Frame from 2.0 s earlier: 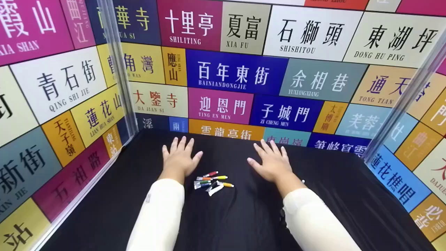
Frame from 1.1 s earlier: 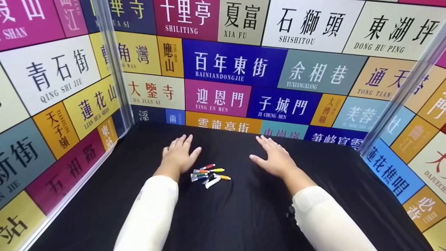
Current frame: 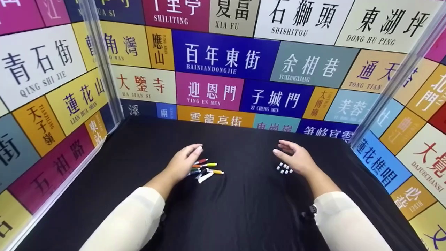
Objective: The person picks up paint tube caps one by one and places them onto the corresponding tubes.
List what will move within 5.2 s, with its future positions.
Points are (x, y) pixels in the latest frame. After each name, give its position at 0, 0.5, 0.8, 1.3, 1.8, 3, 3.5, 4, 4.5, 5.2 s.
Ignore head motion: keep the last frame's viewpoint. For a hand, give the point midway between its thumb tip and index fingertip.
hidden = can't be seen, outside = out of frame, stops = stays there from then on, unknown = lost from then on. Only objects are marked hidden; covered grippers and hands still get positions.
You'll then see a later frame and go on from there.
white paint tube: (205, 178) (205, 178) (205, 178) (208, 175) (208, 176) (208, 176) (208, 175) (208, 169) (213, 161) (218, 148)
small white tube cap: hidden (292, 167) (292, 167) (292, 167) (292, 167) (292, 167) (292, 167) (295, 164) (293, 160) (288, 149)
left hand: (207, 144) (210, 160) (212, 169) (211, 176) (212, 177) (211, 177) (211, 175) (213, 168) (218, 160) (223, 147)
right hand: (281, 143) (291, 148) (294, 149) (296, 152) (297, 156) (296, 163) (295, 164) (298, 159) (297, 155) (291, 145)

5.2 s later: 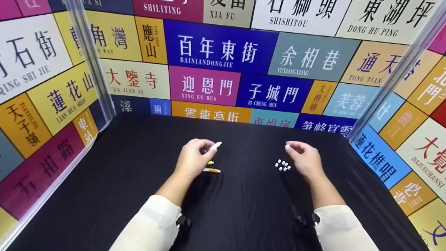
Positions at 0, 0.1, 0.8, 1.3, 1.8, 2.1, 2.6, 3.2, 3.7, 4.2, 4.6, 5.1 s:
white paint tube: (214, 146) (215, 145) (219, 141) (221, 142) (231, 146) (238, 155) (245, 165) (249, 168) stops
small white tube cap: (287, 146) (287, 146) (287, 145) (285, 148) (286, 152) (283, 157) (278, 163) (270, 166) (266, 169) stops
left hand: (220, 145) (221, 143) (224, 139) (227, 140) (236, 144) (244, 151) (254, 161) (257, 165) stops
right hand: (290, 142) (290, 141) (290, 141) (288, 144) (290, 149) (287, 155) (281, 163) (273, 167) (270, 169) (268, 168) (268, 170) (272, 164)

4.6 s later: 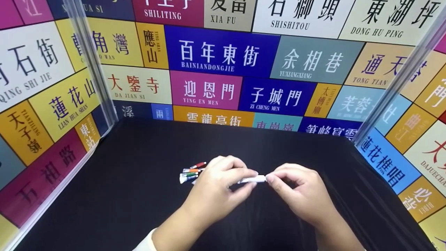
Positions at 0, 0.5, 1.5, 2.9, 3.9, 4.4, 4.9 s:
small white tube cap: (267, 178) (267, 177) (266, 177) (265, 176) (264, 177) (259, 178) (256, 184)
left hand: (261, 176) (260, 175) (260, 174) (260, 175) (260, 176) (255, 176) (245, 183)
right hand: (271, 177) (275, 171) (270, 174) (268, 174) (267, 175) (261, 175) (259, 181)

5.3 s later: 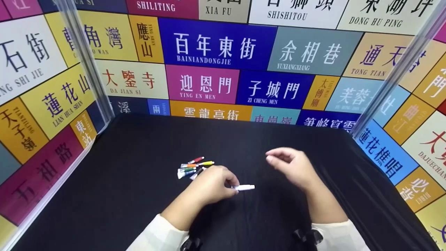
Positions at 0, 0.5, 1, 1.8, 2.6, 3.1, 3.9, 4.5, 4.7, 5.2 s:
white paint tube: (242, 188) (240, 195) stops
small white tube cap: (252, 187) (249, 195) stops
small white tube cap: hidden (291, 166) (291, 166) (291, 166) (292, 165) (292, 164) (290, 157) (284, 153) (282, 153) (278, 156)
left hand: (241, 186) (238, 193) (237, 196) (238, 193) (225, 172) (216, 167) (217, 171) (217, 172) (217, 172) (221, 164)
right hand: (271, 154) (293, 146) (297, 155) (295, 162) (295, 161) (295, 159) (294, 153) (288, 148) (286, 148) (282, 152)

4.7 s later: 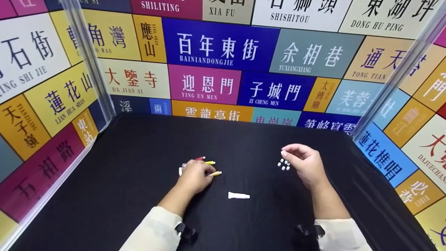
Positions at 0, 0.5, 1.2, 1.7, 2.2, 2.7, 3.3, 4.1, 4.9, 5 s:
golden yellow paint tube: (215, 174) (217, 167) (229, 155) (239, 155) (249, 163) (255, 171) (259, 177) stops
small white tube cap: (284, 153) (280, 156) (278, 169) (283, 181) (284, 185) (283, 182) (279, 174) (273, 175) stops
left hand: (218, 172) (222, 164) (234, 152) (245, 152) (254, 160) (260, 169) (263, 173) stops
right hand: (287, 149) (284, 152) (283, 166) (286, 178) (289, 183) (288, 180) (283, 173) (279, 175) (283, 168) (282, 169)

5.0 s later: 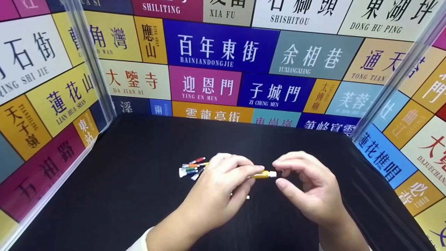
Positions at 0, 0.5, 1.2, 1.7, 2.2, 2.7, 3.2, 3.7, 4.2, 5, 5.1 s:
golden yellow paint tube: (259, 175) (259, 175) (258, 174) (258, 174) (258, 174) (257, 165) (248, 171) (238, 184) (236, 190) stops
small white tube cap: (272, 174) (272, 174) (271, 172) (270, 172) (270, 172) (271, 165) (257, 170) (246, 185) (243, 192) stops
left hand: (263, 172) (262, 172) (262, 170) (262, 170) (263, 171) (257, 164) (248, 169) (239, 181) (236, 185) (235, 188) (235, 188)
right hand: (282, 170) (276, 173) (275, 172) (274, 172) (274, 171) (275, 162) (292, 143) (297, 145) (297, 154) (292, 165) (292, 165)

